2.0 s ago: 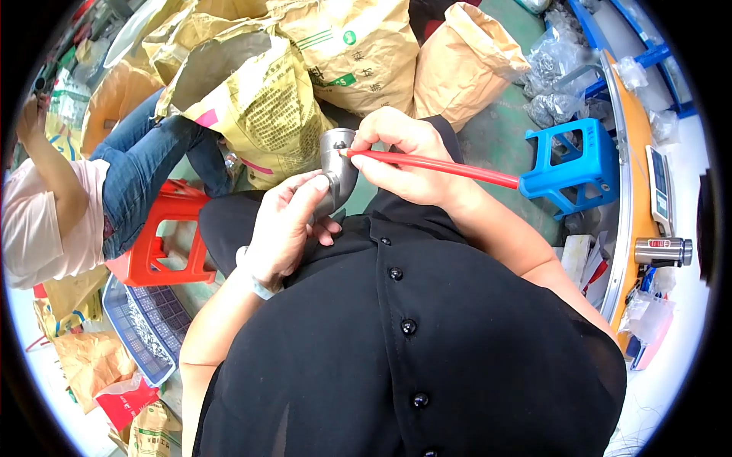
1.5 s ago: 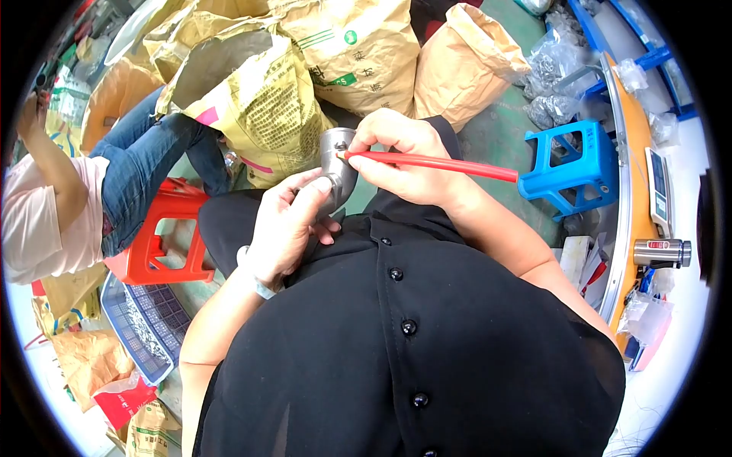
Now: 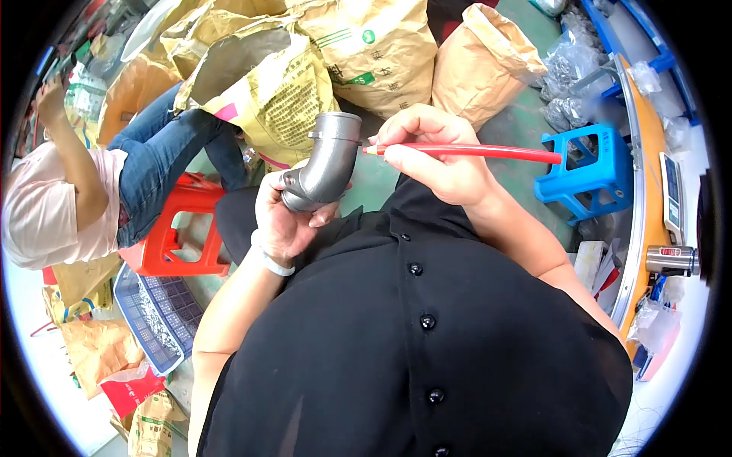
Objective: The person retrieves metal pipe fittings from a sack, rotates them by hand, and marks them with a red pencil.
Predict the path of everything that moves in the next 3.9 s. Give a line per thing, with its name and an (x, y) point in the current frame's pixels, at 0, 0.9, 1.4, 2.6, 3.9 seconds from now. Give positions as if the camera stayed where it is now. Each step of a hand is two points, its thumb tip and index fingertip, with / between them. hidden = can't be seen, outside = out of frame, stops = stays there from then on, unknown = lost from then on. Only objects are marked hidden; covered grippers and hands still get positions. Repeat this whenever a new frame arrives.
red pencil: (462, 150) (443, 166) (430, 163) (436, 157) (455, 131)
left hand: (284, 170)/(336, 161) (289, 163)/(344, 164) (293, 162)/(340, 163) (297, 161)/(345, 168) (286, 156)/(352, 162)
right hand: (392, 156)/(388, 146) (367, 173)/(367, 163) (352, 169)/(351, 161) (356, 168)/(360, 163) (383, 137)/(381, 128)

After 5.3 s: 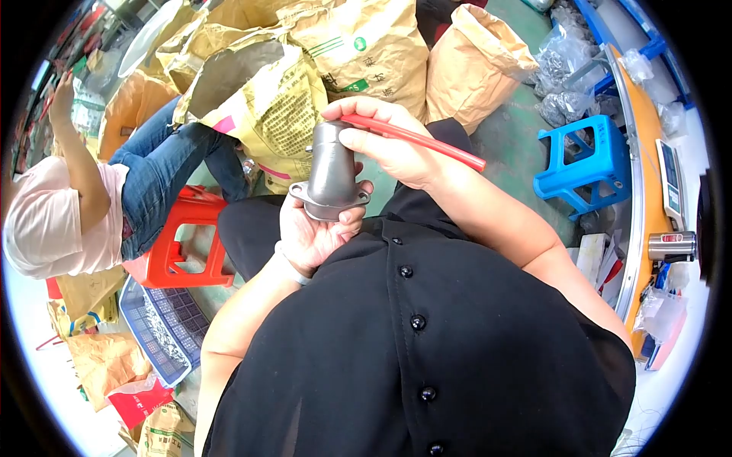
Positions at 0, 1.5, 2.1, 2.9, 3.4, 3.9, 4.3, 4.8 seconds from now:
metal elbow pipe fitting: (332, 171) (334, 185) (335, 185) (332, 174) (322, 173) (317, 178) (317, 174) (309, 175)
red pencil: (412, 137) (411, 148) (418, 150) (415, 194) (419, 179) (420, 176) (415, 174) (410, 176)
left hand: (313, 180)/(361, 167) (322, 170)/(343, 163) (316, 167)/(345, 161) (326, 174)/(332, 156) (314, 169)/(326, 154) (291, 155)/(319, 153) (277, 152)/(317, 145) (282, 154)/(316, 150)
right hand: (342, 139)/(324, 118) (336, 154)/(313, 127) (350, 136)/(327, 110) (351, 161)/(335, 148) (356, 154)/(346, 146) (357, 156)/(340, 137) (352, 158)/(333, 140) (350, 165)/(329, 145)

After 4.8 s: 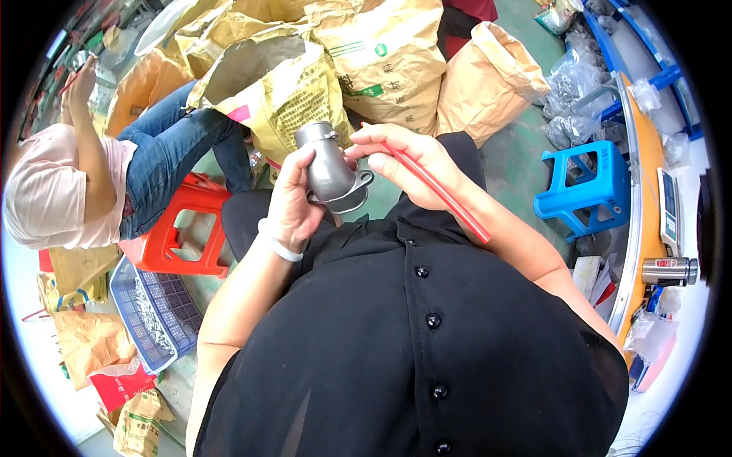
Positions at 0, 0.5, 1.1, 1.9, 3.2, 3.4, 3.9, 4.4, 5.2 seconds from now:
metal elbow pipe fitting: (329, 169) (307, 172) (313, 169) (329, 161) (353, 154) (353, 155) (355, 158) (355, 161) (340, 160)
red pencil: (430, 179) (424, 187) (426, 181) (421, 178) (414, 158) (410, 154) (413, 146) (411, 148) (427, 166)
left hand: (306, 145)/(337, 146) (280, 147)/(331, 151) (289, 160)/(325, 139) (306, 137)/(331, 141) (349, 156)/(346, 137) (353, 159)/(346, 136) (355, 164)/(350, 139) (356, 165)/(353, 142) (313, 140)/(339, 141)
right hand: (373, 163)/(355, 141) (364, 185)/(345, 152) (369, 176)/(352, 148) (369, 170)/(359, 141) (367, 149)/(361, 137) (360, 150)/(357, 139) (362, 144)/(359, 142) (360, 149)/(358, 146) (375, 159)/(373, 154)

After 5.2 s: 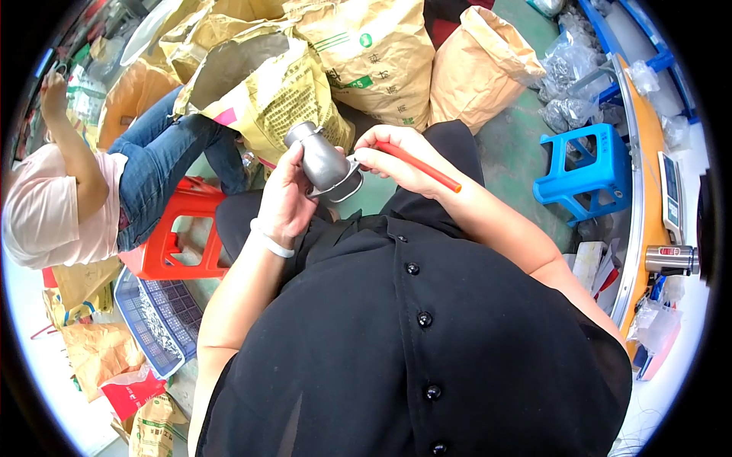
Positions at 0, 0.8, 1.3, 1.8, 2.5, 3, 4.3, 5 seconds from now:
metal elbow pipe fitting: (324, 162) (330, 154) (335, 157) (345, 170) (347, 166) (349, 157) (340, 153) (356, 169)
red pencil: (414, 162) (419, 174) (423, 170) (422, 174) (450, 160) (447, 162) (438, 165) (431, 157)
left hand: (294, 143)/(323, 141) (328, 177)/(313, 140) (331, 177)/(321, 143) (320, 171)/(332, 156) (307, 170)/(327, 164) (321, 169)/(323, 151) (345, 193)/(318, 150) (358, 206)/(340, 162)
right hand: (358, 159)/(357, 153) (372, 148)/(369, 131) (377, 148)/(371, 129) (376, 149)/(365, 136) (389, 137)/(380, 117) (389, 133)/(386, 115) (380, 140)/(386, 118) (377, 144)/(370, 113)

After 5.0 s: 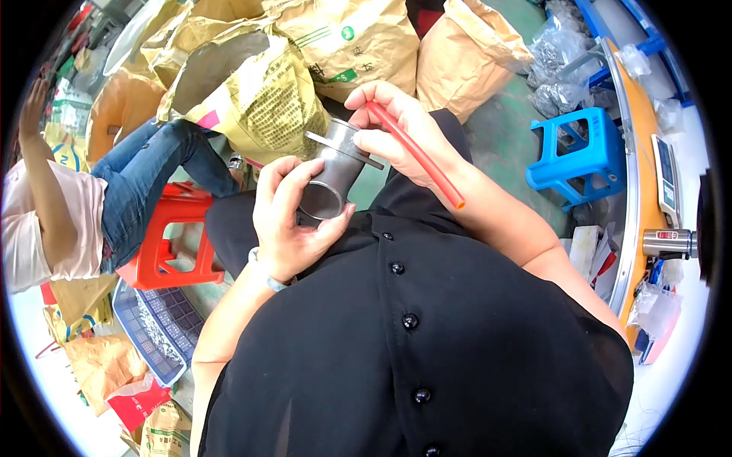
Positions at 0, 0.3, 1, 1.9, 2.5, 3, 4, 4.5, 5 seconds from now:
metal elbow pipe fitting: (337, 168) (337, 169) (341, 173) (339, 168) (335, 160) (353, 140) (323, 95) (327, 95) (332, 90)
red pencil: (415, 151) (416, 146) (417, 139) (427, 144) (438, 160) (427, 151) (346, 79) (346, 76) (351, 73)
left hand: (342, 206)/(319, 162) (343, 207)/(321, 162) (346, 202)/(323, 160) (342, 201)/(309, 148) (331, 200)/(302, 150) (338, 208)/(314, 148) (240, 78)/(243, 80) (266, 128)/(272, 123) (272, 124)/(274, 116)
right hand: (358, 140)/(349, 108) (359, 142)/(348, 111) (357, 137)/(353, 119) (361, 138)/(358, 116) (369, 140)/(367, 98) (369, 144)/(372, 95) (328, 92)/(330, 80) (332, 90)/(336, 79) (339, 88)/(340, 76)

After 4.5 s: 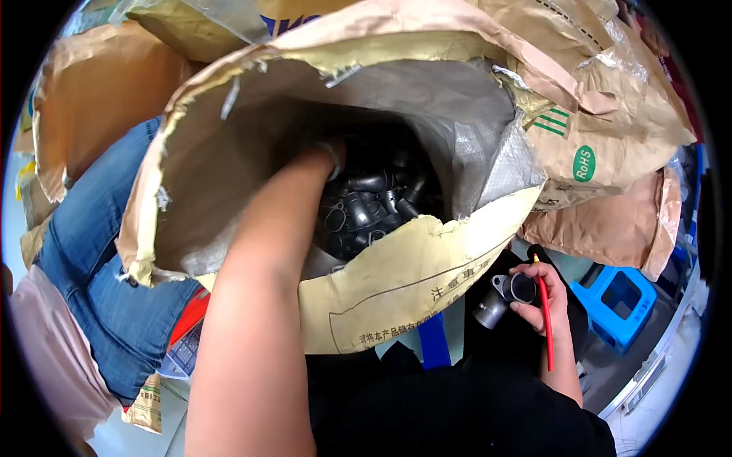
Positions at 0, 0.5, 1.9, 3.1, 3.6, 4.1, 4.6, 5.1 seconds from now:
metal elbow pipe fitting: (501, 298) (511, 295) outside outside outside outside outside outside
red pencil: (546, 313) (553, 312) outside outside outside outside outside outside
left hand: (340, 160)/(350, 147) (355, 167)/(359, 145) unknown
right hand: (513, 307)/(527, 272) (522, 308)/(536, 273) outside outside unknown

